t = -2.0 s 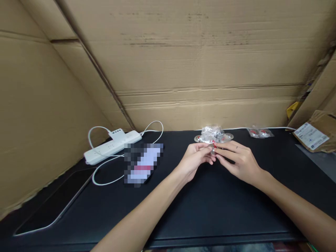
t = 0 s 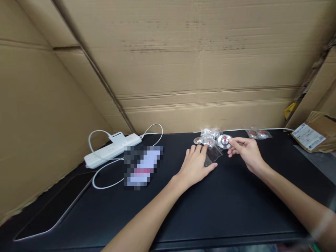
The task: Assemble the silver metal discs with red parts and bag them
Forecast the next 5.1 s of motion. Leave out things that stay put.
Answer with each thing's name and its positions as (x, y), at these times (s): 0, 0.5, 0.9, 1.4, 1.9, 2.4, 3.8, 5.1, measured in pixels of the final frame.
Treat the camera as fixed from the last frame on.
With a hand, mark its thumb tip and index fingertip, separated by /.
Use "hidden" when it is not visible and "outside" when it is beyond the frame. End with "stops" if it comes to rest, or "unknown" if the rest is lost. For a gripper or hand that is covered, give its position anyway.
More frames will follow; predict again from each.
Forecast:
silver disc with red part: (224, 141) (219, 151) (220, 149) (222, 147) (221, 148) (218, 155) (215, 163) (217, 161)
clear plastic bag: (213, 154) (215, 162) (211, 157) (210, 163) (211, 162) (211, 170) (217, 174) (215, 159)
left hand: (216, 164)/(209, 146) (216, 173)/(211, 155) (219, 164)/(212, 146) (215, 154)/(210, 147) (217, 157)/(212, 156) (220, 160)/(217, 156) (226, 164)/(225, 159) (216, 145)/(216, 145)
right hand: (227, 140)/(226, 143) (221, 148)/(221, 153) (223, 147)/(222, 151) (225, 145)/(223, 148) (224, 147)/(224, 151) (221, 153)/(220, 158) (221, 162)/(221, 164) (223, 146)/(219, 150)

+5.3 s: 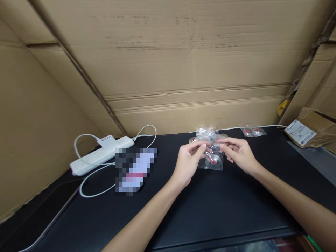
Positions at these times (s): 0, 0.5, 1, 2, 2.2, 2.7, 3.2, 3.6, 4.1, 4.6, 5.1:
silver disc with red part: (215, 160) (221, 167) (218, 162) (219, 174) (220, 174) (217, 158) (239, 135) (240, 133) (238, 132) (223, 139) (213, 172)
clear plastic bag: (211, 158) (219, 162) (215, 158) (216, 170) (217, 172) (214, 155) (238, 130) (239, 128) (237, 128) (221, 133) (214, 168)
left hand: (210, 145)/(212, 144) (210, 147)/(210, 143) (209, 147)/(209, 147) (217, 157)/(216, 162) (215, 158)/(218, 159) (209, 146)/(211, 142) (209, 147)/(210, 149) (211, 152)/(211, 153) (211, 155)/(212, 155) (209, 149)/(207, 142) (214, 153)/(214, 158)
right hand: (220, 145)/(216, 144) (224, 143)/(220, 142) (222, 145)/(219, 145) (218, 156)/(218, 159) (223, 157)/(217, 157) (217, 157)/(214, 158) (239, 133)/(240, 133) (237, 130)/(243, 129) (237, 131)/(243, 130) (227, 138)/(232, 136) (215, 149)/(215, 148)

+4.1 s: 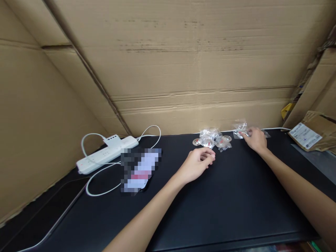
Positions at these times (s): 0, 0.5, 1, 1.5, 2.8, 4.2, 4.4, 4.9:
silver disc with red part: (242, 134) (228, 140) (218, 174) (215, 170) (214, 165) (216, 166) (216, 167) (218, 168)
clear plastic bag: (240, 130) (226, 134) (219, 169) (217, 164) (216, 160) (218, 163) (218, 164) (220, 165)
left hand: (216, 156)/(216, 157) (214, 150)/(212, 143) (219, 154)/(219, 159) (213, 152)/(212, 149) (214, 152)/(212, 147) (214, 154)/(212, 158) stops
right hand: (240, 133)/(246, 132) (231, 140)/(237, 138) (220, 150)/(219, 149) (222, 148)/(219, 144) (219, 152)/(219, 146) (222, 154)/(223, 157) stops

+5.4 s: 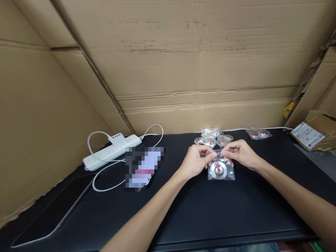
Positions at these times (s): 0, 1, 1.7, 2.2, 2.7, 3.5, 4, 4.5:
silver disc with red part: (218, 170) (229, 138) (242, 134) (246, 134) stops
clear plastic bag: (221, 167) (228, 132) (242, 131) (245, 131) stops
silver metal disc: (228, 138) (228, 138) (228, 138) (228, 138) (233, 143) (237, 146) (238, 145) (238, 148)
small bag of red parts: (223, 141) (223, 141) (223, 141) (223, 141) (223, 143) (224, 148) stops
small bag of red parts: hidden hidden (209, 142) (209, 142) (206, 144) (203, 153) stops
left hand: (220, 155)/(217, 160) (214, 145)/(211, 141) (216, 151)/(215, 150) (216, 153)/(216, 154) (215, 160)/(215, 145) (201, 144)/(202, 143) (200, 140)/(198, 138) (199, 134)/(200, 137)
right hand: (221, 154)/(222, 157) (233, 138)/(235, 140) (248, 132)/(252, 131) (247, 135)/(248, 133) (232, 145)/(226, 142) (232, 149)/(225, 140) (234, 148)/(230, 145) (231, 152)/(232, 149)

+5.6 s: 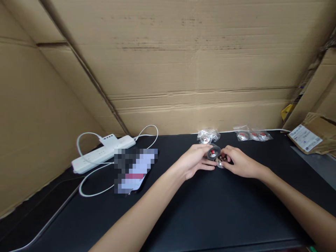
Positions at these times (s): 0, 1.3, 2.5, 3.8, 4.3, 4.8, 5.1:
silver disc with red centre: (213, 152) (206, 149) hidden hidden hidden hidden hidden
silver metal disc: (222, 162) hidden (213, 151) (224, 135) (224, 140) (228, 137) (227, 137)
small bag of red parts: (199, 155) (199, 155) (199, 155) hidden (197, 148) (197, 152) (197, 152)
left hand: (215, 148)/(219, 149) (213, 146)/(216, 151) (211, 144)/(215, 147) (201, 136)/(202, 138) (198, 146)/(189, 149) (208, 140)/(205, 133) (207, 138)/(207, 138)

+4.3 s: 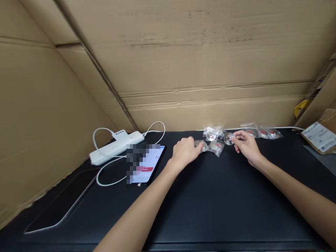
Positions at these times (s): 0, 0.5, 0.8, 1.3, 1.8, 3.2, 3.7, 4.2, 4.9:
silver metal disc: (229, 139) (233, 136) (232, 137) (232, 137) (231, 137) (223, 144) (225, 147) (218, 148) (222, 149)
bunch of clear plastic bags: (214, 132) (216, 131) (214, 130) (189, 136) stops
small red part: hidden hidden hidden hidden hidden hidden (216, 149) (210, 144) (217, 148)
left hand: (203, 143)/(194, 147) (213, 137)/(210, 131) (212, 136)/(212, 136) (204, 136)/(198, 131) (212, 132)/(210, 132) (213, 149)/(217, 151) (220, 150)/(225, 150) (213, 144)/(212, 143) (221, 149)/(219, 147)
right hand: (229, 136)/(233, 137) (233, 133)/(237, 134) (233, 134)/(236, 135) (233, 134)/(236, 135) (233, 134)/(235, 135) (226, 141)/(229, 144) (227, 148)/(230, 149) (225, 154)/(222, 152) (225, 149)/(226, 141)

